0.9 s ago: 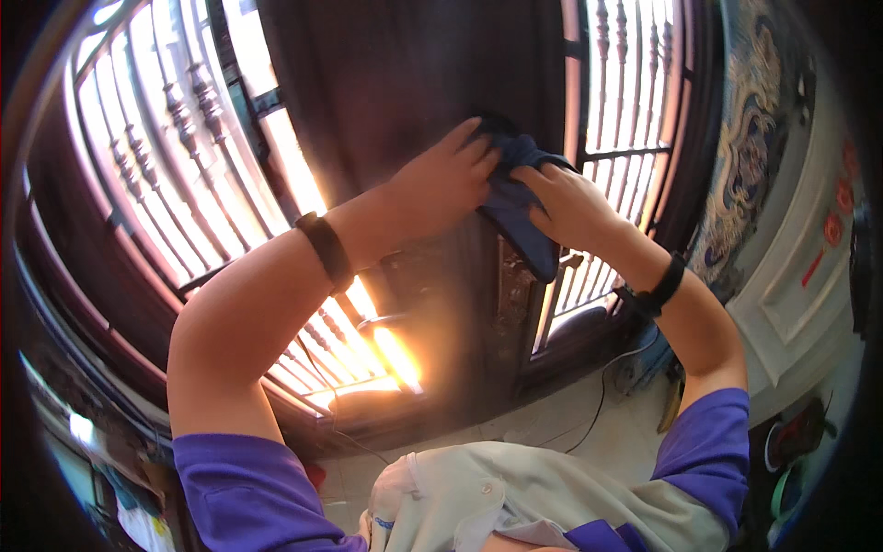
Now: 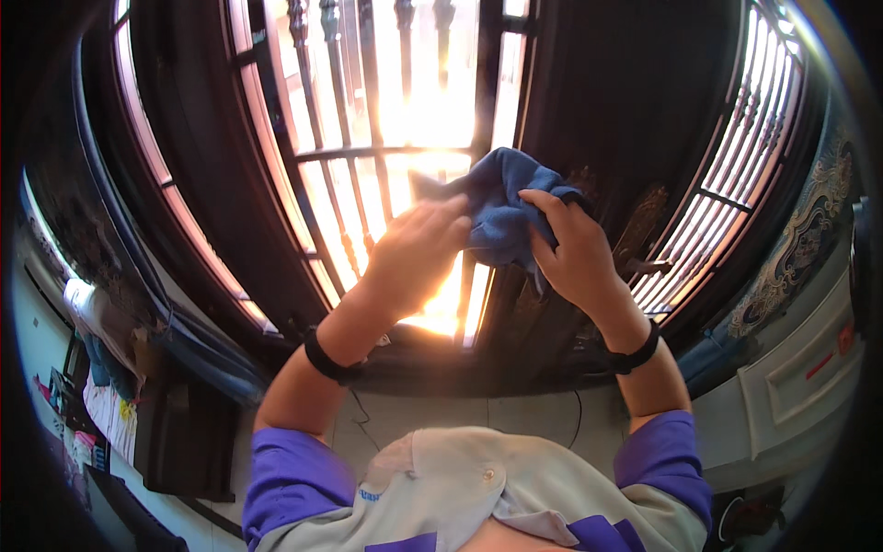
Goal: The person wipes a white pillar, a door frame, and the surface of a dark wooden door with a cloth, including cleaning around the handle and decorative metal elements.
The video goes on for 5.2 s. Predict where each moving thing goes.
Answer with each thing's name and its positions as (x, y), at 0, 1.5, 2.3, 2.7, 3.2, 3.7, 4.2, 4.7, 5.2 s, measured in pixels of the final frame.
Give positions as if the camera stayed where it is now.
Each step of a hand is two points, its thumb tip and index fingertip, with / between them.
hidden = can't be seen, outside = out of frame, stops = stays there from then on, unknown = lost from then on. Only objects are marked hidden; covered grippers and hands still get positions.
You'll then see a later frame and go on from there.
blue cleaning cloth: (502, 207) (425, 348) (526, 279) (555, 175) (570, 59) outside outside outside outside
left hand: (454, 237)/(463, 220) (435, 326)/(444, 325) (386, 256)/(423, 247) (529, 203)/(517, 173) (571, 122)/(563, 85) outside (580, 21)/outside outside outside
right hand: (535, 228)/(526, 196) (439, 337)/(436, 333) (626, 235)/(606, 236) (581, 189)/(575, 165) (580, 101)/(589, 88) outside (605, 25)/(609, 0) outside outside

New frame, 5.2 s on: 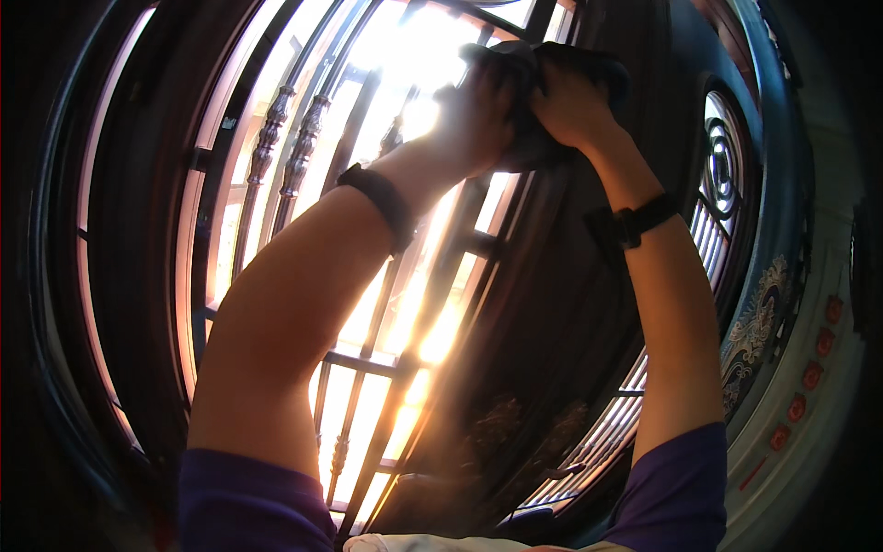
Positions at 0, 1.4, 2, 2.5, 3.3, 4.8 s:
blue cleaning cloth: (530, 86) (400, 67) (289, 164) (387, 62) (261, 237) (394, 401)
left hand: (502, 135)/(513, 88) (382, 98)/(375, 51) (314, 247)/(302, 210) (377, 88)/(360, 72) (248, 279)/(240, 241) (384, 433)/(401, 393)
right hand: (527, 91)/(542, 64) (401, 84)/(409, 76) (280, 212)/(279, 185) (386, 93)/(399, 87) (265, 281)/(259, 249) (406, 419)/(402, 394)

